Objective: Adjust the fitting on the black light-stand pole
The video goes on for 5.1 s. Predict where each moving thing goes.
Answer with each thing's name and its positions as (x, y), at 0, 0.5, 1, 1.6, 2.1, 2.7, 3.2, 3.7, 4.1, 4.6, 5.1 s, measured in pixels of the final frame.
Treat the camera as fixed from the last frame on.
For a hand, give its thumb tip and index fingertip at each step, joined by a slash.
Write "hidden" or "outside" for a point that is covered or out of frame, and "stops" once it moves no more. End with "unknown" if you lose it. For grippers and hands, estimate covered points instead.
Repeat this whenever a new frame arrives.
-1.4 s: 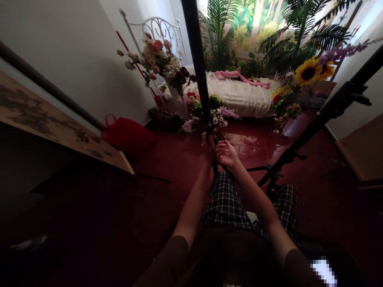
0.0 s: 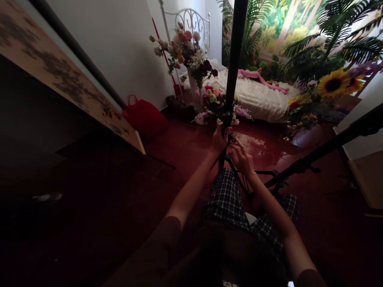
black light-stand pole: (332, 143) (332, 143) (332, 143) (332, 143) (332, 143) (332, 143) (332, 143) (332, 143) (352, 139) stops
black light-stand pole: (229, 104) (228, 104) (228, 103) (228, 102) (229, 101) (230, 98) (238, 99) (242, 105) stops
left hand: (228, 127)/(227, 126) (230, 116)/(231, 113) (229, 101)/(233, 101) (227, 96)/(230, 100) (230, 96)/(233, 100) (231, 102)/(231, 103) (230, 118)/(227, 111) (308, 149)/(307, 145) (308, 158)/(304, 159) stops
right hand: (232, 152)/(229, 145) (234, 150)/(231, 141) (235, 143)/(231, 137) (231, 137)/(234, 139) (235, 131)/(235, 145) (243, 159)/(241, 160) (321, 183)/(314, 181) (329, 187)/(319, 186) (325, 177)/(305, 176) (322, 161)/(311, 172) (314, 166)/(308, 170)

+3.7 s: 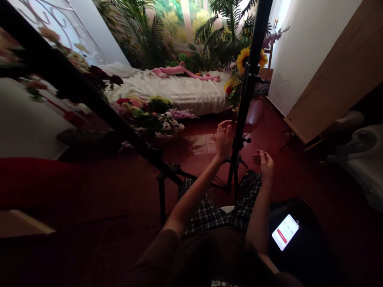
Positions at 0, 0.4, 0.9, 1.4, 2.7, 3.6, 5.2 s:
left hand: (229, 128)/(230, 124) (239, 134)/(240, 136) (240, 134)/(241, 136) stops
right hand: (261, 150)/(257, 152) (255, 144)/(245, 150) (250, 132)/(248, 145) (246, 138)/(245, 144) (236, 81)/(241, 81) (242, 134)/(242, 128) (269, 168)/(280, 166)

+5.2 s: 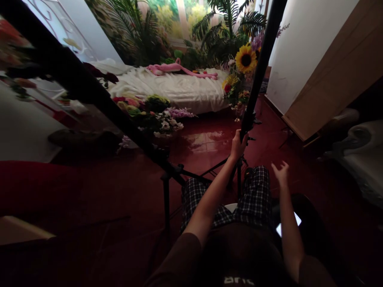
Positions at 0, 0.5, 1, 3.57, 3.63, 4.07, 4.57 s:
black light-stand pole: (251, 104) (250, 107) (251, 107) (252, 111) stops
black light-stand pole: (108, 108) (108, 108) (108, 108) (114, 113) (111, 113) (117, 116) (123, 109)
smartphone with lit screen: (288, 225) (291, 226) (269, 184) (219, 231) stops
left hand: (247, 134)/(245, 133) (247, 134)/(245, 133) (247, 134)/(245, 133) (144, 142)/(154, 143) (144, 142)/(154, 143) (157, 139)/(146, 139) (158, 140)/(148, 138)
right hand: (273, 165)/(282, 162) (285, 209)/(299, 218) (261, 177)/(271, 175) (49, 90)/(69, 54) (13, 71)/(42, 35) (86, 108)/(90, 92) unknown

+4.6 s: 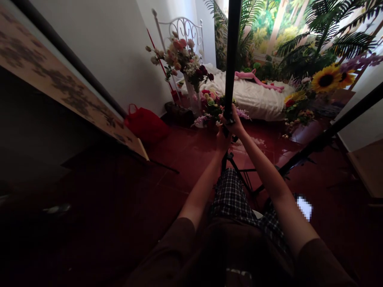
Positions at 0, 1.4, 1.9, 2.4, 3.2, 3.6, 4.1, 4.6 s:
left hand: (231, 129)/(226, 126) (230, 129)/(227, 127) (230, 129)/(228, 127) (240, 167)/(236, 163) (308, 153)/(303, 152) stops

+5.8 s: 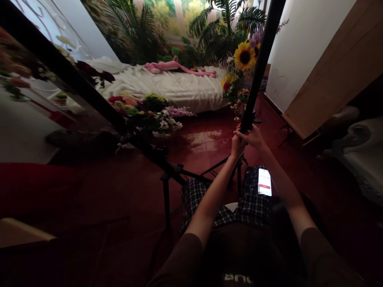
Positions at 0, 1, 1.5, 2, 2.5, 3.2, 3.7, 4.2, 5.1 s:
black light-stand pole: (102, 105) (102, 105) (102, 105) (102, 105) (102, 105) (102, 105) (102, 105) (102, 105) (112, 112)
left hand: (246, 133)/(245, 129) (247, 132)/(245, 132) (247, 132)/(245, 132) (247, 133)/(244, 132) (247, 132)/(245, 132) (246, 133)/(244, 133) (245, 135)/(243, 132) (212, 177)/(214, 177) (145, 144)/(149, 144)
right hand: (236, 131)/(242, 128) (244, 106)/(249, 102) (253, 144)/(253, 132) (250, 142)/(253, 135) (251, 129)/(253, 142) (253, 141)/(251, 136) (255, 134)/(252, 139) (238, 156)/(235, 157) (164, 147)/(166, 153)

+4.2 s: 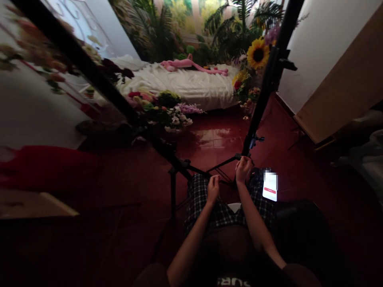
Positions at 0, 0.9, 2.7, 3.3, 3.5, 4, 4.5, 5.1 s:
black light-stand pole: (117, 98) (122, 107) (122, 105) (122, 105) (125, 104) (124, 110) (122, 106) (122, 106)
left hand: (217, 175)/(219, 176) (156, 138)/(160, 138) (108, 89)/(124, 93) (123, 100)/(134, 102) (154, 125)/(152, 124) (156, 134)/(155, 133) (208, 177)/(205, 171) (256, 133)/(253, 130)
right hand: (244, 157)/(241, 157) (173, 142)/(174, 148) (173, 149)/(177, 145) (172, 145)/(178, 152) (169, 144)/(176, 156) (168, 149)/(176, 161) (248, 143)/(247, 150) (267, 145)/(264, 152)

